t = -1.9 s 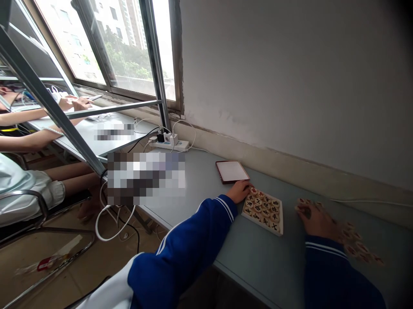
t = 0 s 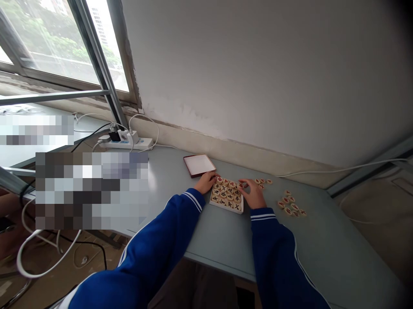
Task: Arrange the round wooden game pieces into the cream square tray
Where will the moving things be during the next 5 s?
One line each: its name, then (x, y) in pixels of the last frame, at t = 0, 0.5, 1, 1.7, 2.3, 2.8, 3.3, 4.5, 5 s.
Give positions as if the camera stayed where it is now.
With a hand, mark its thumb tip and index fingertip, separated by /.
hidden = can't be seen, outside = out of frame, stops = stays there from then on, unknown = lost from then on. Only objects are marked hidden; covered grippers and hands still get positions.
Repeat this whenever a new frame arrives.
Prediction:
round wooden game piece: hidden hidden (252, 188) (217, 184) hidden hidden hidden hidden hidden
round wooden game piece: hidden hidden hidden hidden (257, 182) (253, 185) (229, 186) hidden hidden
left hand: (216, 178)/(220, 177) (215, 177)/(220, 176) (215, 178)/(221, 177) (212, 177)/(219, 176) (215, 181)/(218, 173) (217, 184)/(218, 173) (218, 183)/(219, 174) (42, 234)/(42, 218) (72, 208)/(67, 192)
right hand: (240, 187)/(240, 182) (248, 184)/(247, 180) (250, 186)/(253, 187) (218, 189)/(219, 184) (231, 185)/(232, 185) (255, 189)/(249, 185) (230, 187)/(230, 184) unknown

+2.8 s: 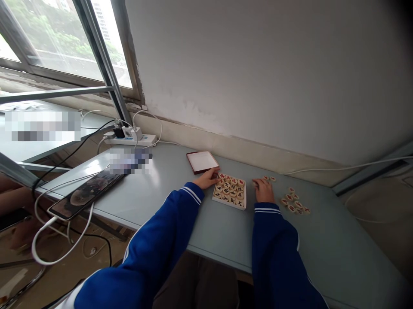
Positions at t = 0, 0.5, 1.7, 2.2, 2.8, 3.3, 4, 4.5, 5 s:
round wooden game piece: (256, 182) (232, 182) hidden hidden hidden hidden hidden hidden hidden
round wooden game piece: hidden (266, 178) hidden hidden (253, 183) (253, 184) (234, 187) hidden hidden
left hand: (220, 180)/(221, 170) (221, 180)/(221, 170) (53, 225)/(52, 209) (80, 201)/(75, 185) (78, 200)/(76, 185) (79, 200)/(76, 185) (215, 193)/(216, 177) (220, 177)/(217, 170) (218, 179)/(214, 184)
right hand: (258, 186)/(251, 181) (233, 184)/(233, 181) unknown

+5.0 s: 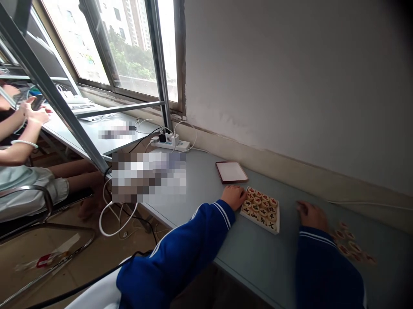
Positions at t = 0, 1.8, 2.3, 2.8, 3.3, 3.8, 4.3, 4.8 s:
round wooden game piece: hidden (305, 212) (292, 212) (273, 202) (251, 203) hidden hidden hidden
round wooden game piece: hidden hidden hidden hidden (305, 220) (305, 220) (300, 220) (287, 212)
left hand: (248, 193)/(242, 197) (247, 194)/(243, 197) (247, 194)/(243, 198) (247, 194)/(242, 198) (248, 194)/(242, 199) (254, 200)/(241, 201) (253, 201)/(241, 200) (249, 196)/(242, 199)
right hand: (299, 206)/(297, 203) (304, 217)/(307, 209) (291, 214)/(293, 210) (274, 205)/(274, 198) (252, 206)/(251, 199) (264, 206)/(263, 202) (299, 217)/(299, 217) (288, 212)/(291, 212)

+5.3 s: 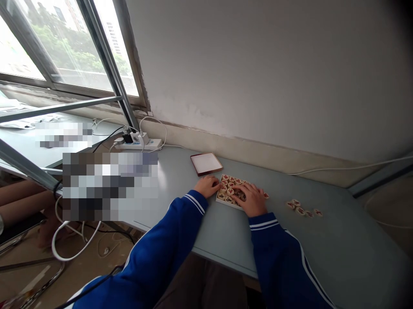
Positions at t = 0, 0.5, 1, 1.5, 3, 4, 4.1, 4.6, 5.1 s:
round wooden game piece: hidden hidden (261, 196) (239, 194) hidden hidden hidden hidden hidden
round wooden game piece: hidden hidden hidden hidden (254, 188) (246, 186) (246, 186) hidden hidden
round wooden game piece: hidden hidden hidden hidden hidden hidden hidden (262, 192) (224, 188)
right hand: (232, 194)/(233, 189) (261, 191)/(262, 189) (258, 194)/(260, 192) (239, 196)/(237, 190) (254, 187)/(255, 184) (244, 188)/(246, 183) (248, 187)/(248, 183) (259, 190)/(261, 188) (224, 190)/(223, 184)

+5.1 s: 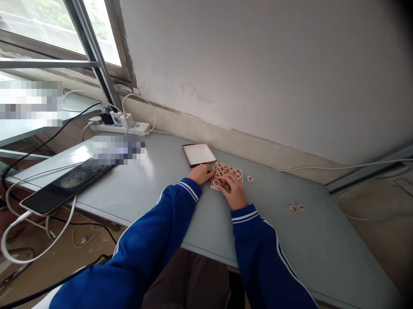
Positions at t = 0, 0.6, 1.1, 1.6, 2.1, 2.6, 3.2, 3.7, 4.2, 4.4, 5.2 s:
round wooden game piece: (250, 179) (249, 181) (246, 180) (227, 185) (224, 185) stops
round wooden game piece: (293, 209) (293, 209) (293, 209) (293, 209) (293, 209) (272, 199) (250, 190) (232, 186) stops
round wooden game piece: (302, 209) (302, 209) (302, 209) (302, 209) (302, 209) hidden hidden hidden hidden (249, 190) (239, 191)
left hand: (216, 171)/(209, 179) (216, 171)/(209, 179) (216, 170)/(209, 179) (216, 170)/(209, 179) (216, 170)/(209, 179) (216, 171)/(210, 180) (216, 171)/(210, 179) (216, 171)/(210, 178) (216, 171)/(209, 179) (216, 171)/(210, 179) (205, 164)/(206, 166)
right hand: (218, 184)/(216, 178) (248, 182)/(248, 179) (242, 179)/(241, 176) (226, 183)/(227, 177) (229, 183)/(231, 187) (281, 201)/(283, 195) (249, 189)/(249, 186) (232, 190)/(232, 182) (252, 190)/(259, 187) (248, 189)/(251, 188) (240, 191)/(241, 186)

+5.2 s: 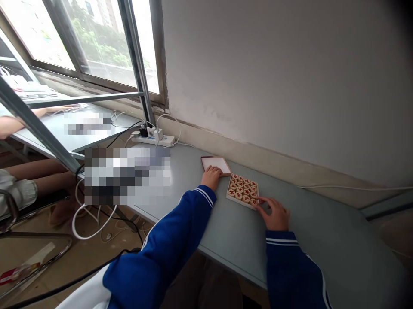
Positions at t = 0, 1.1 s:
red-edged box lid: (216, 165) (245, 189)
left hand: (222, 175)/(223, 176) (239, 176)/(233, 168)
right hand: (255, 203)/(257, 199) (254, 187)/(259, 181)

